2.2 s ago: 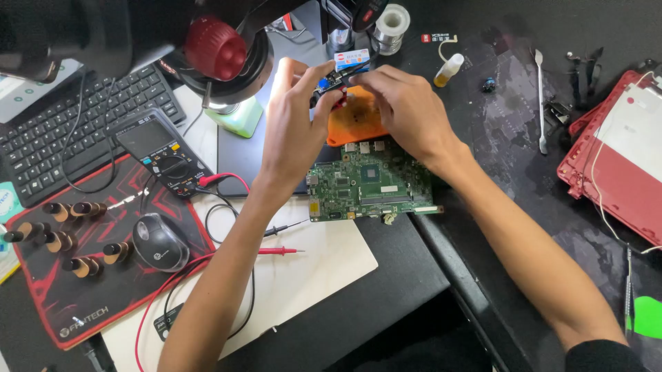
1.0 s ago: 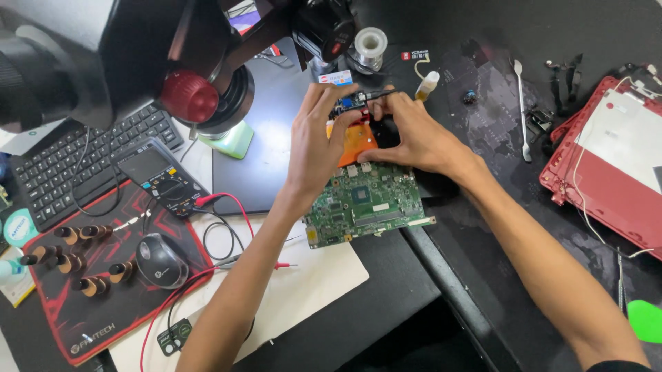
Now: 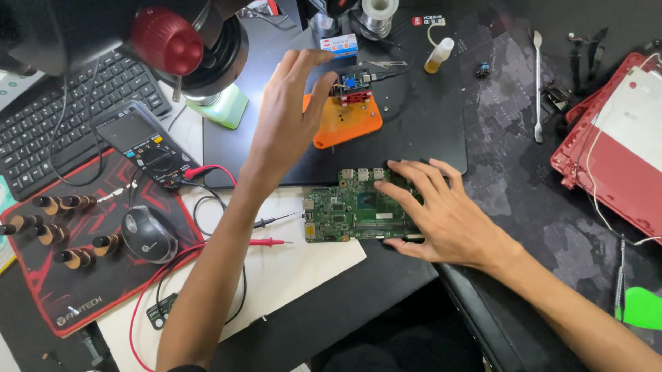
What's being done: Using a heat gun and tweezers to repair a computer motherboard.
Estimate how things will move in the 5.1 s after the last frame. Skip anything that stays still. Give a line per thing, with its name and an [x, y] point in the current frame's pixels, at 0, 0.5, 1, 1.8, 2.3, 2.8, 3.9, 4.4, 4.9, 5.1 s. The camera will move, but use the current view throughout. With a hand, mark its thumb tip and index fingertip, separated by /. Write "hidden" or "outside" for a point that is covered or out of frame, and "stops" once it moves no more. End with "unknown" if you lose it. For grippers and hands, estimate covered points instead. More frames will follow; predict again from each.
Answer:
green motherboard: [362, 210] [342, 183] [342, 174] [339, 169] [339, 169] [334, 168] stops
orange stand with small circuit module: [346, 109] [346, 109] [343, 104] [345, 100] [350, 104] [353, 104] [350, 104] [335, 113] [328, 112] [329, 111]
left hand: [332, 77]/[329, 57] [328, 106]/[322, 61] [332, 146]/[329, 51] [329, 135]/[322, 62] [338, 139]/[329, 72] [340, 145]/[336, 57] [330, 99]/[323, 91] [308, 133]/[301, 131] [311, 144]/[287, 142] [312, 148]/[289, 139]
right hand: [390, 245]/[381, 184] [376, 215]/[369, 158] [376, 206]/[380, 162] [369, 194]/[381, 154] [373, 190]/[382, 151] [378, 201]/[385, 160] [372, 97]/[369, 58] [350, 116]/[336, 88] [339, 119]/[321, 90] [339, 119]/[318, 89]

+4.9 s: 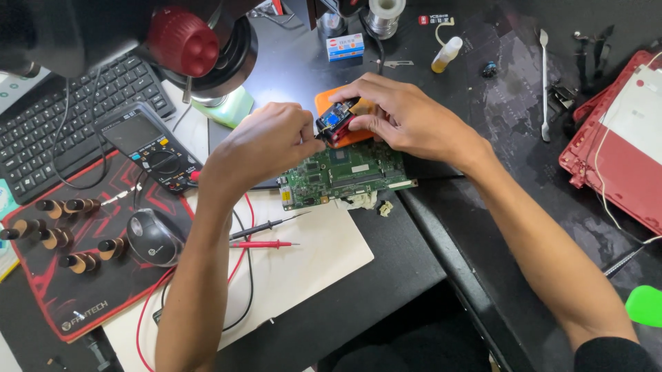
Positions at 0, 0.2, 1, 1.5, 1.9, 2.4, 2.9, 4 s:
orange stand with small circuit module: [341, 117] [342, 116] [358, 117] [357, 110] [357, 107] [358, 107] [362, 107] [360, 112]
left hand: [323, 149]/[299, 147] [325, 153]/[301, 144] [335, 163]/[309, 122] [329, 151]/[307, 132] [322, 148]/[303, 142] [321, 142]/[308, 142] [329, 148]/[306, 136] [327, 151]/[309, 149]
right hand: [353, 124]/[335, 95] [353, 124]/[332, 94] [469, 205]/[469, 196] [463, 215]/[461, 204] [465, 213]/[463, 204] [466, 213]/[463, 203] [467, 212]/[464, 201] [462, 215]/[459, 207]

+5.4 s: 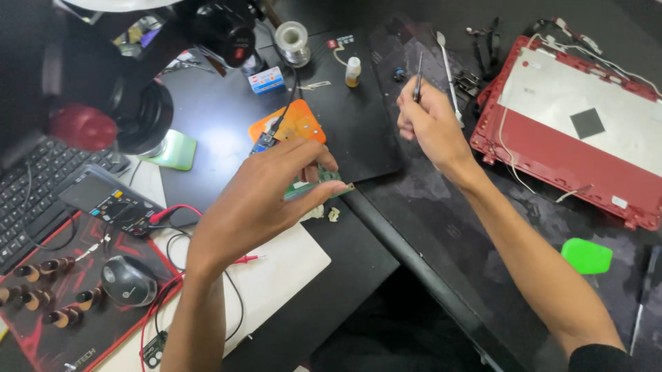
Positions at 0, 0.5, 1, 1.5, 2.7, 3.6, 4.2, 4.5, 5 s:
small flux bottle: [353, 71] [345, 53] [348, 125] [336, 126] [336, 122] [337, 123] [339, 125] [337, 126] [332, 130]
metal tweezers: [418, 81] [390, 52] [400, 124] [381, 134] [380, 131] [381, 132] [383, 133] [382, 133] [377, 140]
left hand: [343, 193]/[329, 173] [272, 166]/[241, 112] [282, 171]/[237, 104] [283, 172]/[239, 108] stops
right hand: [401, 102]/[404, 109] [356, 77]/[370, 63] [375, 140]/[369, 126] [359, 139]/[360, 126] [358, 135]/[361, 125] [360, 137]/[361, 127] [362, 138]/[362, 129] [360, 139]/[360, 128] [357, 142]/[357, 131]

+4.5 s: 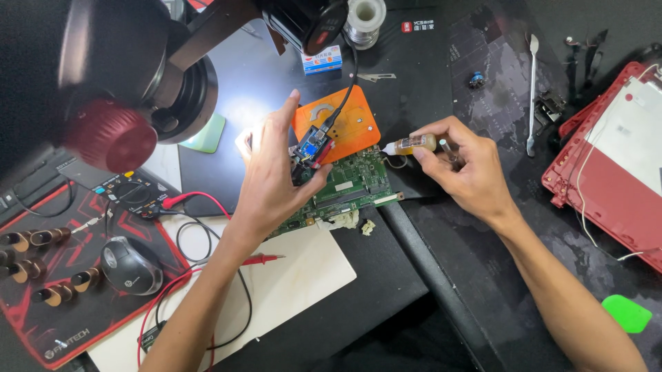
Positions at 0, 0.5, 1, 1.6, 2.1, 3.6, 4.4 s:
orange stand with small circuit module: [333, 128] [332, 128] [331, 128] [332, 127] [330, 133] [312, 171] [312, 171]
small flux bottle: [412, 146] [404, 149] [396, 151] [399, 148] [436, 137] [420, 175] [420, 175]
metal tweezers: [450, 154] [442, 160] [431, 164] [434, 162] [474, 149] [405, 221] [416, 234]
black stereo microscope with red knob: [64, 70] [64, 70] [64, 70] [64, 70] [64, 70] [64, 70] [144, 54]
left hand: [325, 170]/[292, 95] [324, 170]/[291, 96] [325, 170]/[292, 95] [324, 170]/[291, 95] [326, 175]/[290, 96] [60, 254]/[104, 252] outside/[61, 174]
right hand: [419, 152]/[419, 139] [414, 155]/[415, 141] [404, 160]/[404, 141] [409, 155]/[409, 139] [434, 148]/[445, 125] [388, 213]/[404, 215] [399, 219]/[412, 220]

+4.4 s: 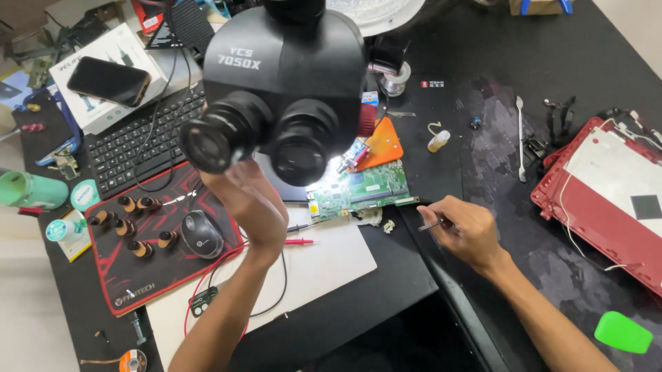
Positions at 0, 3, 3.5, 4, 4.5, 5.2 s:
metal tweezers: [434, 222] [434, 217] [516, 128] hidden hidden [433, 106]
black heat gun with orange collar: hidden hidden [230, 122] [209, 175] [121, 236] [180, 224]
black stereo microscope with red knob: [284, 77] [548, 46] [518, 39] [543, 49] [446, 90] [223, 53]
right hand: [422, 209]/[431, 212] [426, 195]/[434, 200] [554, 110]/[522, 116] [586, 66]/[549, 68] [539, 148]/[511, 137] [393, 127]/[387, 108]

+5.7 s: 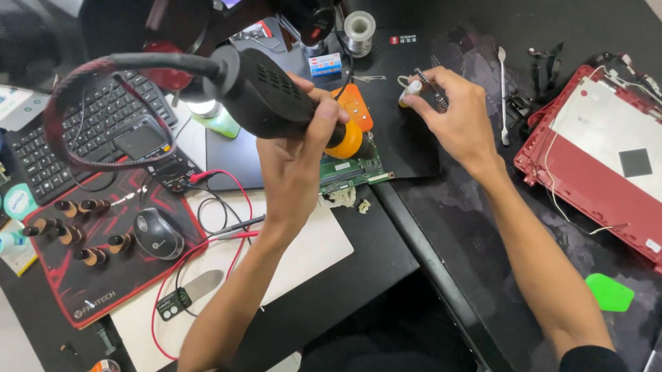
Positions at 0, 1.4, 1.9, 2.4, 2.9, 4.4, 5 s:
green motherboard: [346, 170] [327, 168] [321, 152] stops
small flux bottle: [410, 93] [406, 80] stops
metal tweezers: [431, 89] [387, 196] [435, 109] [419, 126] [418, 132] [417, 144] [415, 148]
black heat gun with orange collar: [284, 103] [291, 89] [246, 81] [257, 84] [246, 86] [261, 85] [265, 85]
left hand: [327, 110]/[312, 89] [344, 103]/[321, 83] [299, 84]/[282, 74] [309, 88]/[291, 75] [302, 88]/[285, 73] [319, 92]/[299, 78] [323, 94]/[303, 80]
right hand: [404, 100]/[416, 85] [379, 199]/[382, 184] [421, 121]/[423, 105] [406, 129]/[424, 118] [405, 136]/[419, 125] [405, 148]/[421, 139] [405, 153]/[420, 139]

